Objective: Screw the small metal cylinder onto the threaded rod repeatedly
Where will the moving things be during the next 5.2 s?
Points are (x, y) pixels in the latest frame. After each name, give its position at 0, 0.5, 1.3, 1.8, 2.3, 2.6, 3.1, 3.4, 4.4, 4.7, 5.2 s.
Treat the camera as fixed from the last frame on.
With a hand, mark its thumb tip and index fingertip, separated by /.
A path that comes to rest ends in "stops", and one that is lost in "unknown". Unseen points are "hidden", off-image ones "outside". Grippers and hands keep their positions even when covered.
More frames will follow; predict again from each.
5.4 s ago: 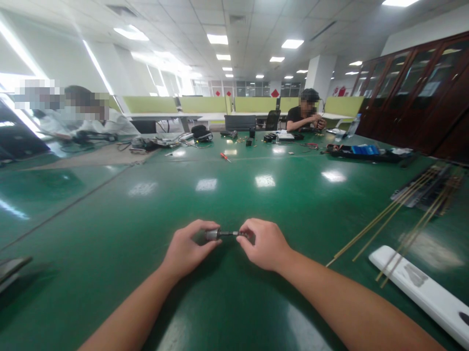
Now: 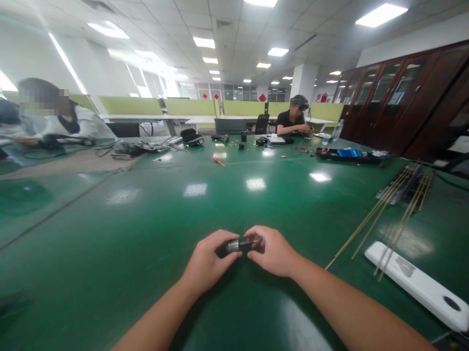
right hand: (252, 254)/(245, 239) (247, 252)/(243, 248) (247, 251)/(244, 248) (247, 250)/(245, 249) (248, 250)/(245, 248) (248, 250)/(245, 248) (249, 249)/(246, 247) stops

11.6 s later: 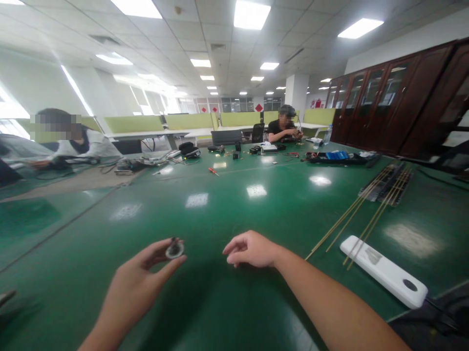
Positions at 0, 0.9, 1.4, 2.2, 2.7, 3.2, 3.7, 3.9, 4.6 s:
right hand: (228, 264)/(223, 255) (235, 253)/(229, 241) (233, 250)/(229, 247) (232, 247)/(231, 246) (231, 245)/(231, 246) (232, 245)/(231, 244) stops

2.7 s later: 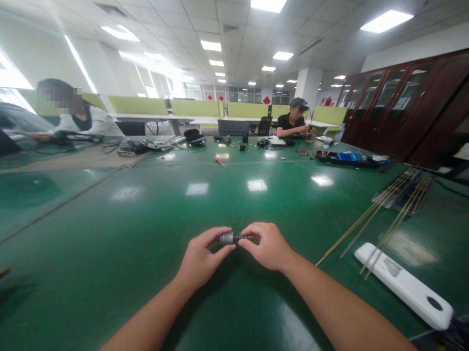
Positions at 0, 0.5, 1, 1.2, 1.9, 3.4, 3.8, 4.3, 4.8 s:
silver cylinder with threaded rod: (228, 238) (227, 237) (227, 238) (225, 236) (224, 235) (222, 234) (221, 234) (221, 234) (217, 228)
left hand: (232, 246)/(231, 232) (231, 244)/(230, 231) (230, 245)/(229, 231) (230, 244)/(228, 230) (229, 243)/(227, 229) (227, 242)/(224, 227) (226, 241)/(223, 227) (226, 241)/(223, 227) (222, 236)/(216, 225)
right hand: (241, 242)/(240, 242) (242, 241)/(240, 240) (242, 242)/(241, 240) (243, 240)/(242, 239) (244, 239)/(242, 238) (245, 238)/(244, 236) (246, 236)/(245, 235) stops

